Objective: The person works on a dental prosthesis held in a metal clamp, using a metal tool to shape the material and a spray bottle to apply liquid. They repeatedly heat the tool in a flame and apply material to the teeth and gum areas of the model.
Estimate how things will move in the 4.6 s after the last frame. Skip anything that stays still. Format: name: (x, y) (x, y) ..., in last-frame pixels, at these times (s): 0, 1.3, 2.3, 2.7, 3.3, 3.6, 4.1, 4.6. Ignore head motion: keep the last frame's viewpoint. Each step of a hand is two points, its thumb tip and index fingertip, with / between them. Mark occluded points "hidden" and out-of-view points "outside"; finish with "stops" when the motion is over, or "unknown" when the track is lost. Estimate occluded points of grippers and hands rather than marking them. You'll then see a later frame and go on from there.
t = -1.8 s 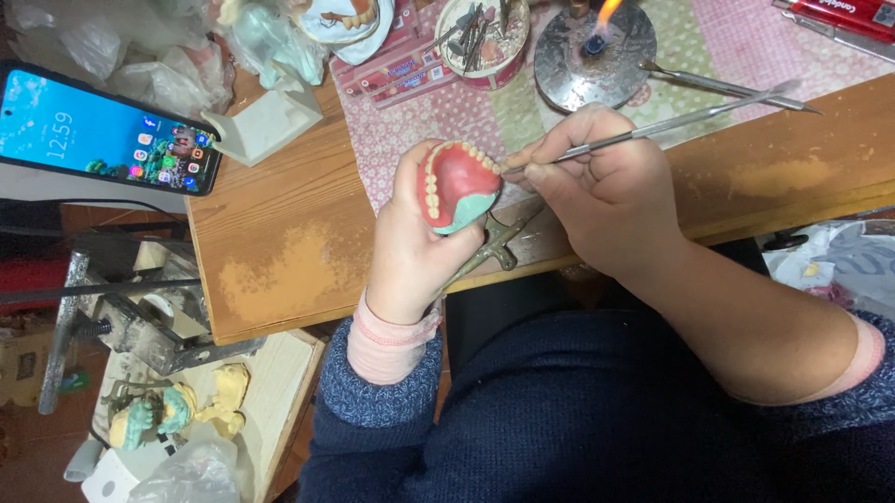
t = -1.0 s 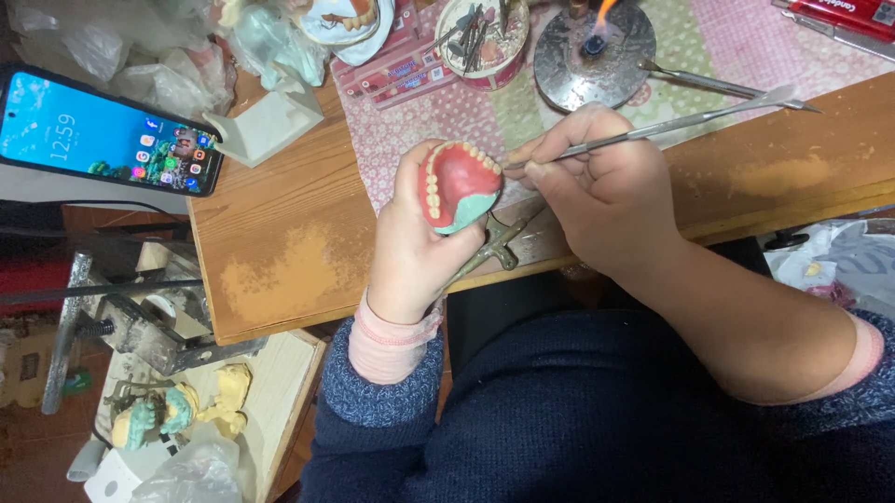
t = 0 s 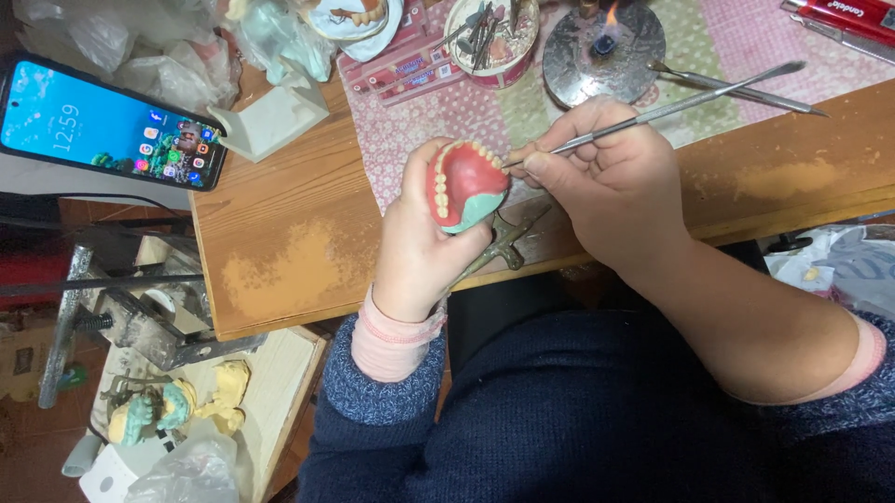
pink denture model on metal clamp: (468, 186) (469, 183) (463, 179) (464, 178) (444, 191) (436, 198) (421, 219) (429, 215)
long metal wax spatula: (654, 115) (662, 98) hidden hidden (849, 6) (801, 56) (794, 59) (803, 60)
left hand: (487, 222)/(448, 140) (486, 216)/(449, 138) (485, 208)/(440, 136) (485, 208)/(439, 135) (476, 231)/(434, 141) (469, 246)/(428, 144) (454, 277)/(426, 161) (468, 272)/(429, 163)
right hand: (536, 157)/(548, 146) (555, 148)/(570, 130) outside outside (756, 4)/outside (713, 63)/(760, 46) (717, 64)/(760, 54) (729, 61)/(768, 53)

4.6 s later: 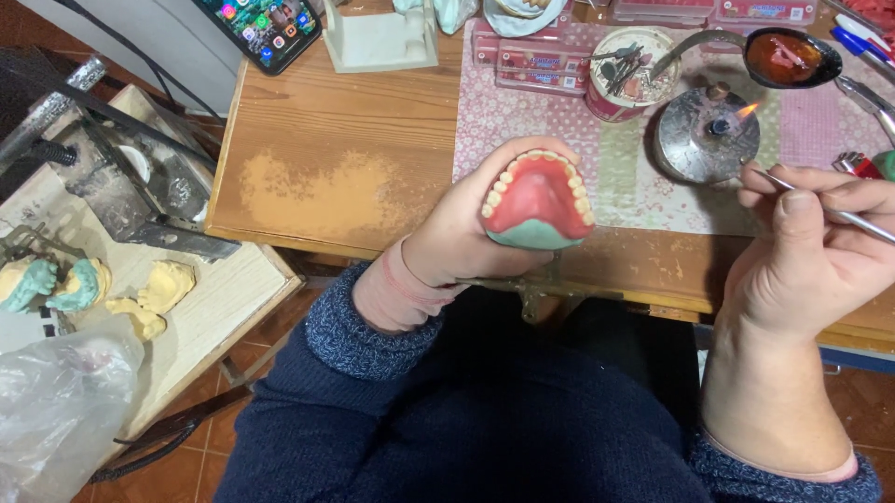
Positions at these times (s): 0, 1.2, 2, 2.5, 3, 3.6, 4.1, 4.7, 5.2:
pink denture model on metal clamp: (536, 201) (561, 188) stops
long metal wax spatula: (846, 218) (736, 242) (756, 233) (729, 249) (744, 235) (747, 226) (759, 232) (727, 240) outside
left hand: (546, 266)/(560, 157) (563, 224)/(570, 139) (568, 225)/(571, 134) (565, 226)/(570, 133) (566, 228)/(569, 136) (564, 224)/(567, 133) stops
right hand: (794, 195)/(822, 203) (599, 207)/(627, 213) (611, 200)/(640, 205) (589, 207)/(617, 206) (607, 192)/(636, 202) (604, 187)/(630, 195) (609, 190)/(640, 201) (585, 209)/(611, 210) outside

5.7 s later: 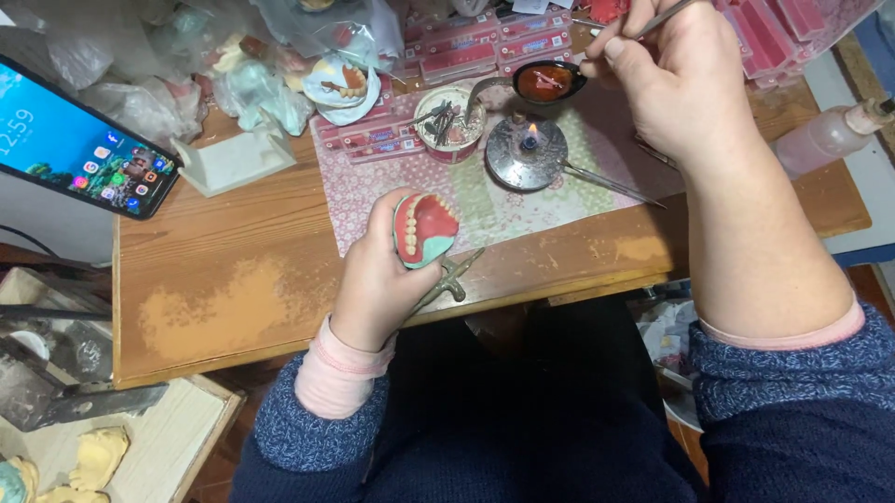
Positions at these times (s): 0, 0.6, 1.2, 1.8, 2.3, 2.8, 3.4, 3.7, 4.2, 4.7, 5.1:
pink denture model on metal clamp: (427, 229) (418, 224) (404, 233) (415, 207) (415, 204) (416, 209) (416, 213) (409, 212) (405, 212) stops
long metal wax spatula: (668, 13) (703, 29) (614, 194) stops
translucent plastic bottle with nozzle: (825, 140) (825, 140) (786, 149) (766, 153) (503, 266) (480, 260) (481, 261) (489, 275) (499, 281) (498, 291) (523, 262)
left hand: (441, 254)/(412, 191) (436, 253)/(405, 187) (439, 275)/(413, 194) (430, 253)/(413, 180) (404, 259)/(417, 193) (403, 261)/(414, 190) (400, 266)/(412, 190) (395, 266)/(413, 194) (390, 263)/(411, 197) (379, 266)/(409, 199) (376, 266)/(411, 198)
right hand: (615, 41)/(626, 41) (674, 56)/(677, 48) (702, 188)/(712, 179) (765, 163)/(767, 145) (508, 282)/(522, 202) (492, 277)/(500, 199) (492, 278)/(503, 203) (501, 293)/(508, 221) (510, 296)/(516, 219) (511, 304)/(515, 231) (527, 283)/(537, 209)

